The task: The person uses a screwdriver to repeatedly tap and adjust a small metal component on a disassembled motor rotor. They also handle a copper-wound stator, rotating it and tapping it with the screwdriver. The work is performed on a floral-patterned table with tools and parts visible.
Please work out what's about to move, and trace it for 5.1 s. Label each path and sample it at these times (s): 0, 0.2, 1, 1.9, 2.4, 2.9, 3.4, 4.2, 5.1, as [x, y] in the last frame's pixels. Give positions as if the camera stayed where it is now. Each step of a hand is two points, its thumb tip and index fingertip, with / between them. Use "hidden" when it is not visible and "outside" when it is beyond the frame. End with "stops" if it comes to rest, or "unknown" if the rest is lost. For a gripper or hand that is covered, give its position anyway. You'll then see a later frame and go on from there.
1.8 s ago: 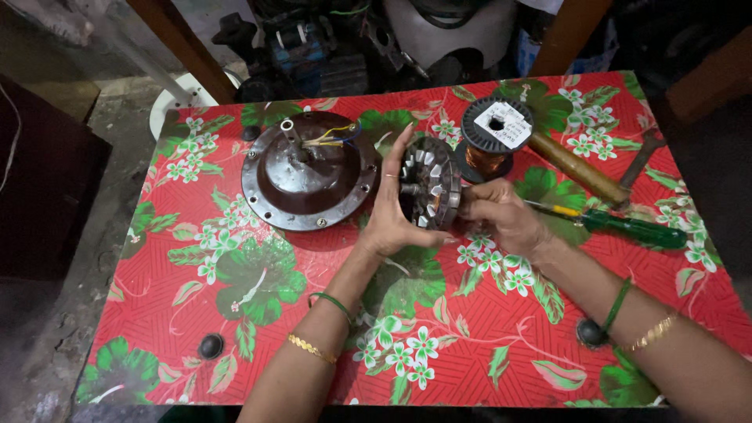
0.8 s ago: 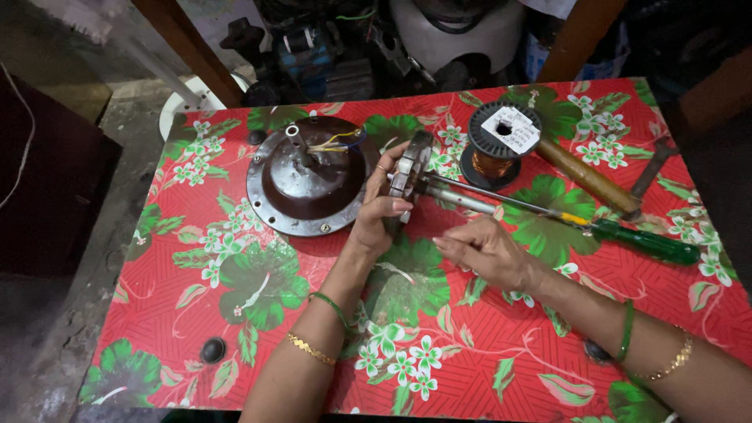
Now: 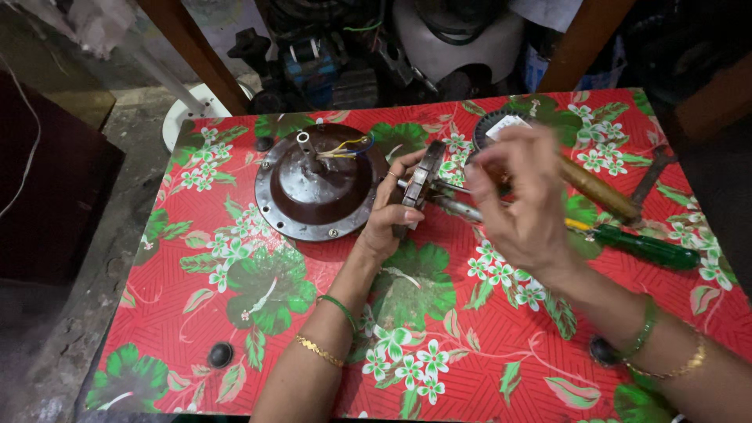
slotted motor stator with shaft: [423, 182] [424, 183] [449, 195] stops
left hand: [411, 218]/[427, 151] [414, 222]/[430, 153] [460, 246]/[438, 161] [459, 244]/[441, 160] [457, 243]/[441, 157] [457, 242]/[442, 158] [460, 238]/[442, 160] [463, 241]/[444, 160] [465, 244]/[438, 156]
right hand: [464, 180]/[474, 174] [438, 197]/[440, 194] [464, 211]/[470, 191] [475, 214]/[485, 195] [474, 226]/[466, 216] [476, 232]/[469, 230] [483, 223]/[476, 221] [483, 221]/[477, 221] [518, 187]/[511, 186]

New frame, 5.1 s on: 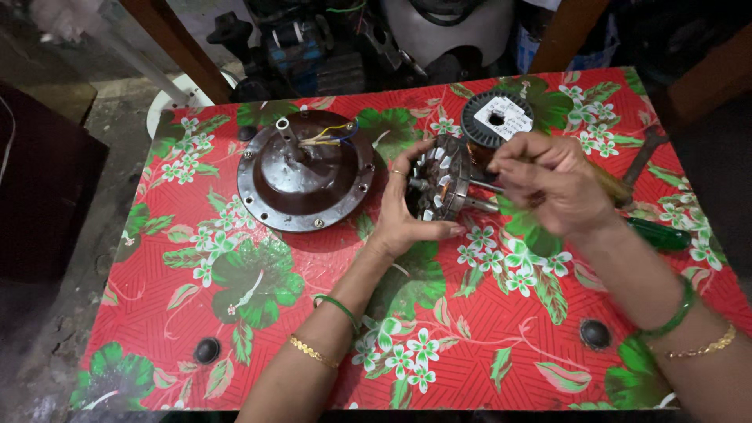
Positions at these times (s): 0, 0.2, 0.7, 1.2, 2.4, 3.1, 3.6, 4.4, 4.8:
slotted motor stator with shaft: [441, 180] [435, 179] [426, 173] [424, 172] [426, 170] [427, 172] [427, 172] [427, 173] [434, 179]
left hand: [457, 231]/[428, 140] [457, 226]/[420, 140] [448, 220]/[415, 139] [447, 219]/[414, 137] [445, 218]/[413, 137] [447, 220]/[414, 136] [446, 219]/[415, 135] [448, 219]/[415, 135] [458, 228]/[416, 132]
right hand: [510, 170]/[503, 169] [533, 161]/[526, 156] [556, 174]/[547, 166] [623, 119]/[621, 109] [483, 168]/[483, 168] [482, 149]/[493, 159] [493, 172]/[504, 180] [496, 200]/[506, 200] [465, 195]/[470, 169]

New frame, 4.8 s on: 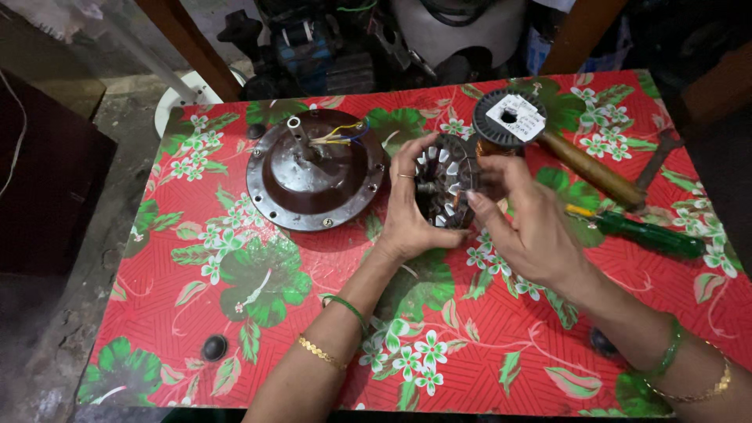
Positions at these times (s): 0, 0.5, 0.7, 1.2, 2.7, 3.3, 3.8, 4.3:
right hand: [478, 199]/[484, 173] [488, 200]/[485, 198] [490, 216]/[495, 209] [499, 251]/[504, 240] [478, 190]/[485, 165] [491, 193]/[495, 197] [504, 184]/[512, 195] [550, 265]/[551, 272]

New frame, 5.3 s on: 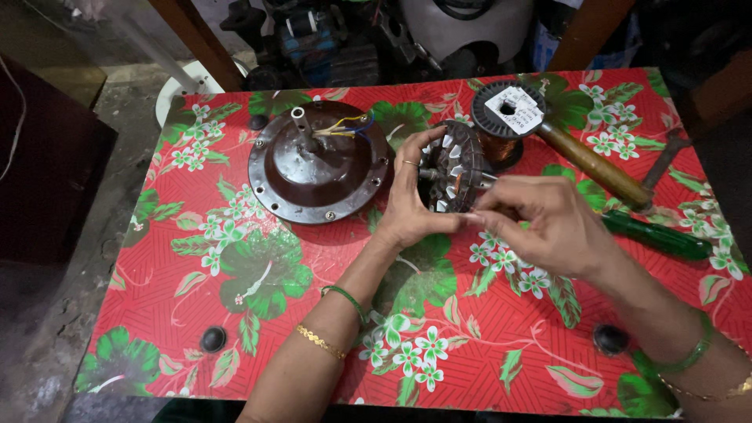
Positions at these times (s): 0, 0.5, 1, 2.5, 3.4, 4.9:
right hand: [475, 219]/[479, 219] [568, 146]/[552, 152] [575, 190]/[571, 185] [482, 204]/[479, 203] [559, 173]/[563, 174] [465, 243]/[447, 234]

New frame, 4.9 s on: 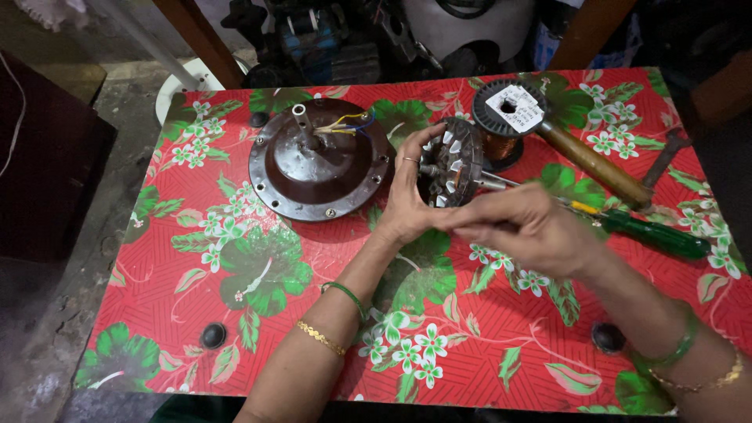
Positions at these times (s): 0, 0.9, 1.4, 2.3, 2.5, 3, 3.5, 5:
slotted motor stator with shaft: [454, 165] [455, 163] [450, 162] [449, 160] [448, 157] [463, 152] [451, 151] [444, 120]
spool of copper wire: [504, 121] [504, 121] [504, 121] [504, 121] [504, 121] [504, 121] [504, 121] [531, 111]
left hand: [470, 212]/[439, 123] [471, 217]/[440, 125] [465, 215]/[439, 124] [473, 216]/[442, 126] [469, 217]/[440, 126] [467, 223]/[445, 117] [466, 237]/[443, 100] [507, 137]/[479, 66]
right hand: [469, 237]/[451, 228] [530, 183]/[525, 135] [486, 206]/[482, 200] [528, 173]/[522, 165] [541, 172]/[537, 164] [567, 194]/[557, 194] [565, 152]/[567, 155] [511, 192]/[523, 86]

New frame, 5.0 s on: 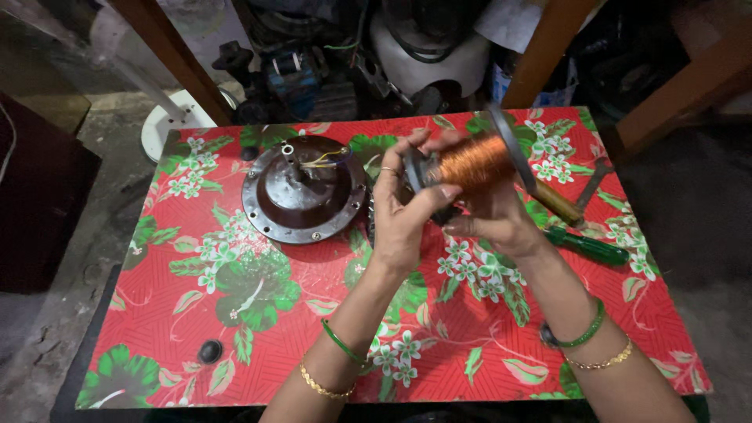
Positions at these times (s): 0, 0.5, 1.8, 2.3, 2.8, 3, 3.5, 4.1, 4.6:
spool of copper wire: [472, 162] [454, 171] [478, 192] [482, 175] [480, 231] [493, 234] [492, 238] [481, 230] [455, 205]
left hand: [446, 191]/[424, 137] [451, 193]/[417, 122] [470, 219]/[478, 147] [476, 200]/[482, 136] [459, 229]/[474, 169] [461, 233]/[479, 167] [459, 237]/[474, 169] [465, 240]/[474, 169] [450, 228]/[463, 157]
right hand: [454, 231]/[458, 151] [485, 234]/[484, 231] [526, 200]/[523, 203] [538, 173]/[529, 191] [564, 148]/[558, 164] [544, 138]/[539, 159] [502, 185]/[495, 188] [557, 172]/[554, 172] [590, 162]/[587, 154]

